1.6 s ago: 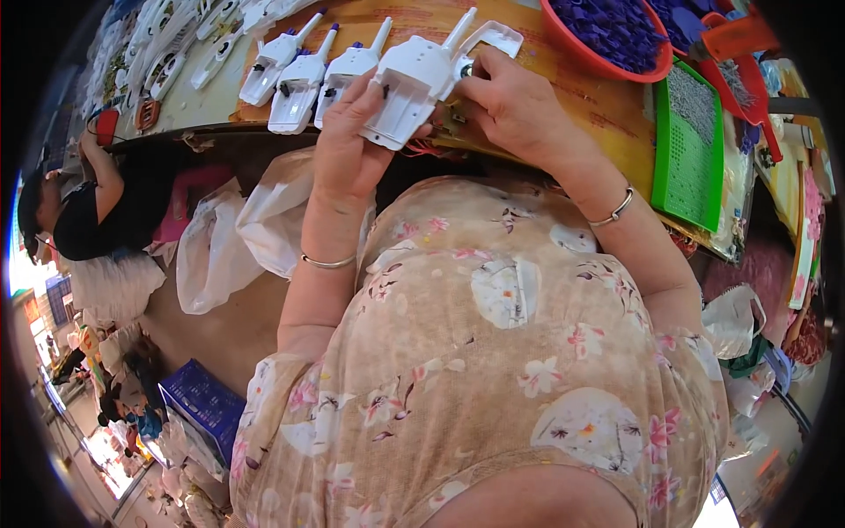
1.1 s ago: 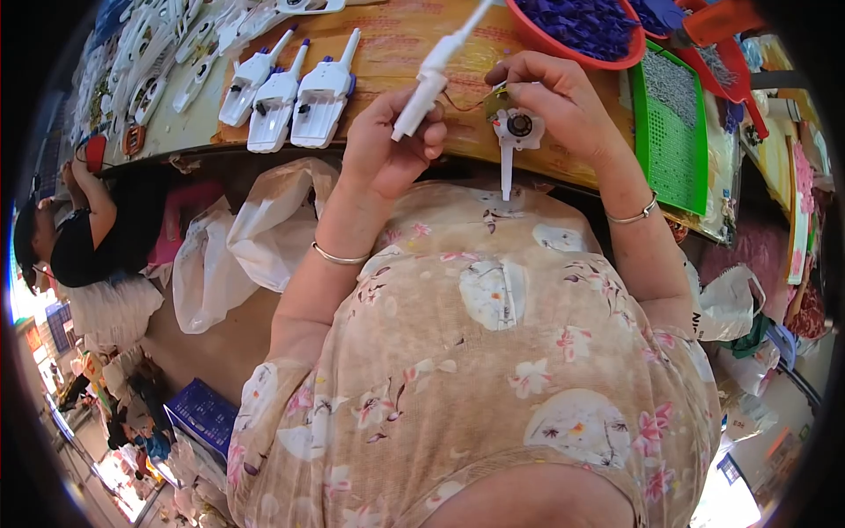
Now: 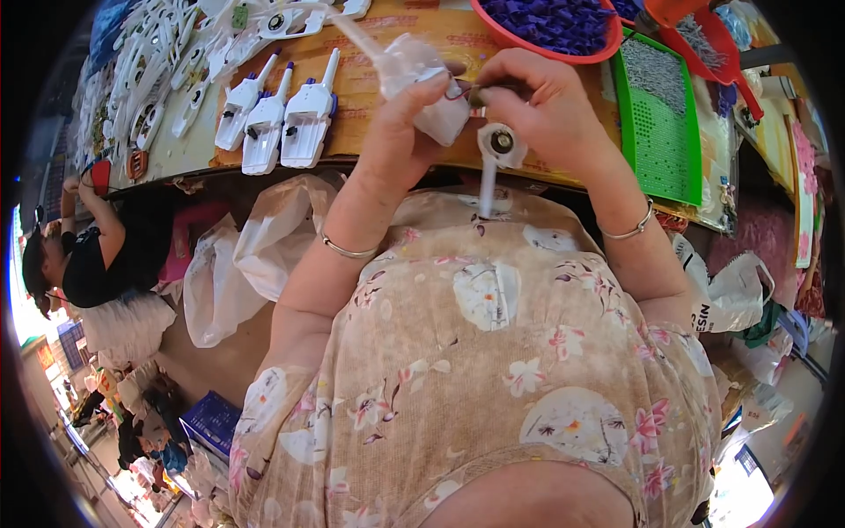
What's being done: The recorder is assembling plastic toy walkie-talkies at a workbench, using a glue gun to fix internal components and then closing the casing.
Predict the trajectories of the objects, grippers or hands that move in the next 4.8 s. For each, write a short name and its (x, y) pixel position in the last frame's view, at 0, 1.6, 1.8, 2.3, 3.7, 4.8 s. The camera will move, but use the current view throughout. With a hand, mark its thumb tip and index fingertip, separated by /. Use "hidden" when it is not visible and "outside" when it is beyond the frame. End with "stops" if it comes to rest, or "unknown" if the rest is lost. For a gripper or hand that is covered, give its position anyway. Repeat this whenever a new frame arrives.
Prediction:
white walkie-talkie back casing: (422, 87) (468, 129) (466, 133) (481, 146) (487, 152) (488, 156)
white front casing with speaker: (500, 143) (530, 163) (531, 160) (526, 136) (533, 151) (537, 168)
small green circuit board: (477, 98) (507, 98) (517, 83) (515, 86) (514, 120) (512, 148)
left hand: (441, 80)/(452, 64) (453, 89)/(490, 94) (458, 95)/(487, 97) (514, 144)/(505, 109) (492, 127)/(507, 106) (506, 145)/(512, 121)
right hand: (486, 95)/(478, 88) (528, 92)/(529, 84) (539, 82)/(542, 78) (544, 81)/(546, 77) (537, 108)/(544, 104) (533, 129)/(537, 123)

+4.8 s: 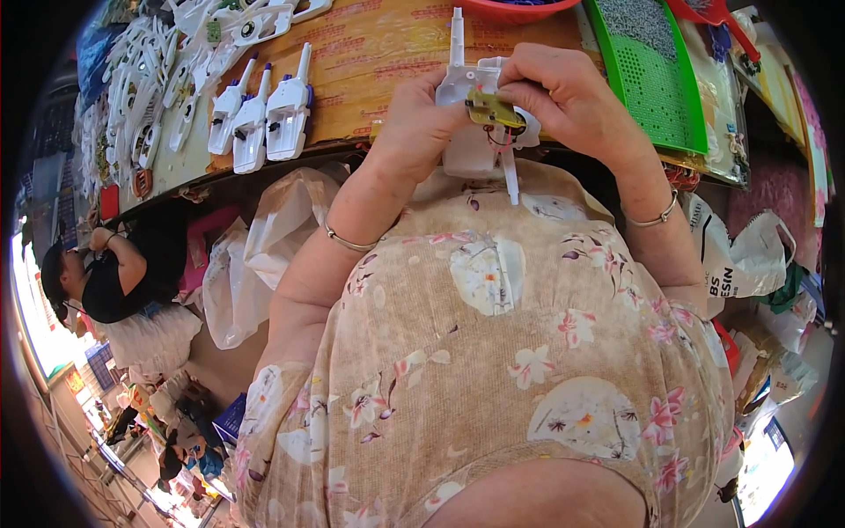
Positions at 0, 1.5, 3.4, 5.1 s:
white walkie-talkie back casing: (470, 121) (473, 124) (478, 100) (488, 111)
white front casing with speaker: (520, 127) (514, 132) (525, 99) (531, 95)
small green circuit board: (492, 110) (471, 91) (474, 71) (483, 81)
orange electric screwdriver: hidden hidden outside (674, 32)
left hand: (486, 107)/(490, 83) (460, 108)/(485, 78) (467, 81)/(487, 63) (478, 94)/(497, 74)
right hand: (510, 87)/(512, 80) (492, 81)/(503, 76) unknown

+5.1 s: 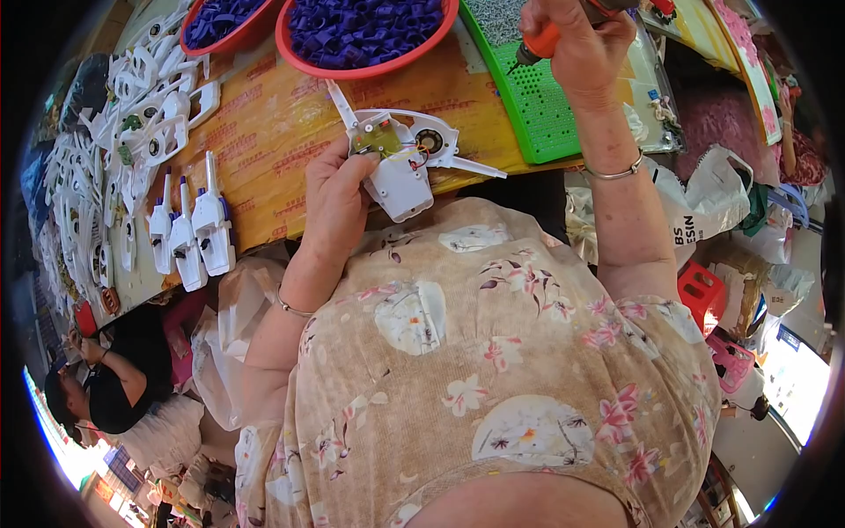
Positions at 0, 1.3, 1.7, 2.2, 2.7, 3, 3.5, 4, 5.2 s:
white walkie-talkie back casing: (389, 169) (390, 167) (392, 168) (401, 164) (402, 164) (402, 164) (395, 162) (377, 182) (388, 205)
white front casing with speaker: (428, 139) (429, 138) (429, 140) (438, 138) (440, 138) (442, 139) (434, 133) (423, 164) (433, 186)
small green circuit board: (376, 140) (377, 138) (378, 141) (387, 136) (388, 134) (390, 133) (383, 133) (380, 152) (398, 177)
orange electric screwdriver: (561, 26) (559, 24) (587, 21) (532, 15) (516, 18) (519, 23) (486, 26) hidden (504, 4)
left hand: (374, 157)/(390, 127) (372, 157)/(389, 127) (375, 155)/(391, 127) (382, 151)/(399, 123) (384, 150)/(404, 125) (384, 149)/(402, 125) (374, 147)/(390, 121) (353, 145)/(372, 120) (375, 164)/(394, 157)
right hand: outside outside outside (372, 77)/outside (436, 158)/(428, 47) (380, 106)/(409, 53) (409, 39)/outside (387, 115)/(375, 92) (382, 144)/(378, 140)

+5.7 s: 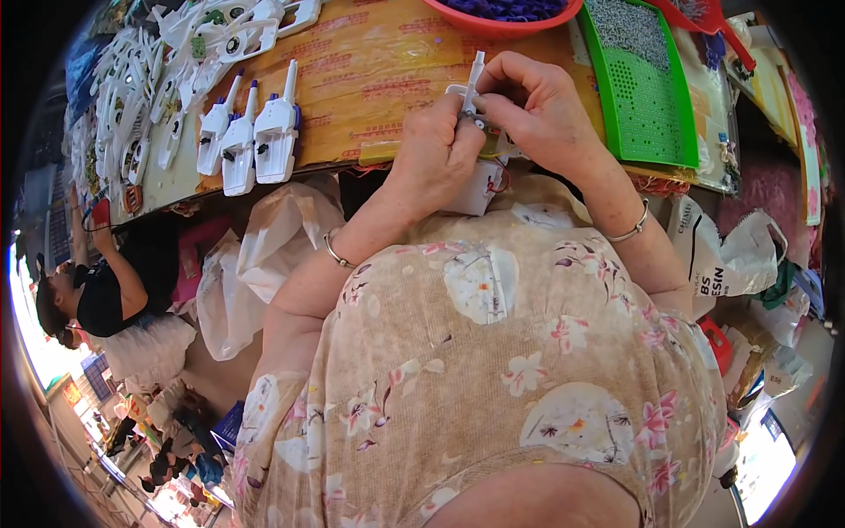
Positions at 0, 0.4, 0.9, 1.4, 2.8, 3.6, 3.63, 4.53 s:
white front casing with speaker: (510, 150) (511, 140) (512, 127) stops
left hand: (467, 123)/(465, 121) (467, 117)/(478, 110) (454, 114)/(479, 111) (463, 121)/(485, 111) (455, 116)/(484, 105) (464, 119)/(490, 109) stops
right hand: (482, 99)/(482, 97) (487, 101)/(488, 96) (595, 66)/(586, 55) (587, 46)/(591, 25) (599, 39)/(595, 31) (602, 53)/(602, 45) (608, 48)/(607, 41) (544, 98)/(547, 94)

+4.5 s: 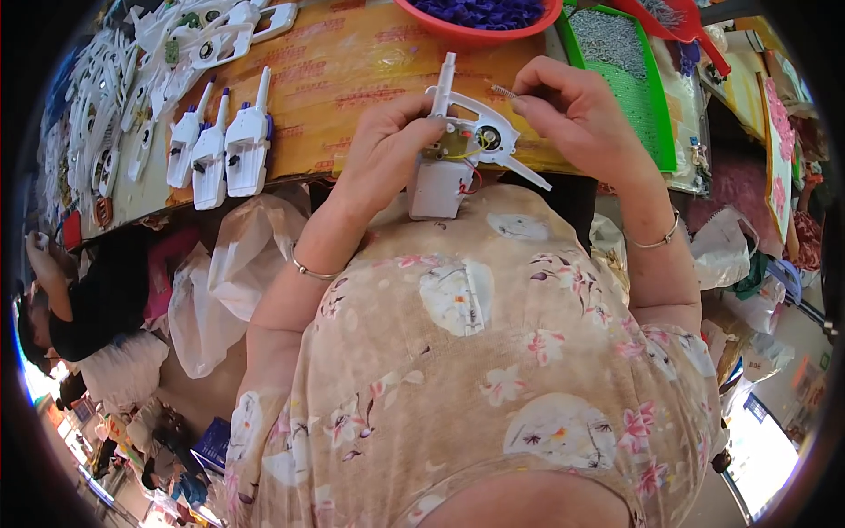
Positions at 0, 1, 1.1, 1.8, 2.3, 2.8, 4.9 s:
small metal antenna spring: (503, 92) (456, 98) (456, 98) (459, 96) (460, 100) (458, 102) (436, 87)
left hand: (439, 124)/(460, 122) (444, 119)/(468, 105) (442, 116)/(467, 102) (444, 99)/(467, 96) (453, 100)/(468, 93) (449, 95)/(471, 97) (436, 105)/(451, 114)
right hand: (520, 108)/(523, 105) (470, 86)/(483, 92) (469, 86)/(482, 89) (462, 73)/(467, 69) (465, 77)/(483, 75) (463, 77)/(480, 78) unknown

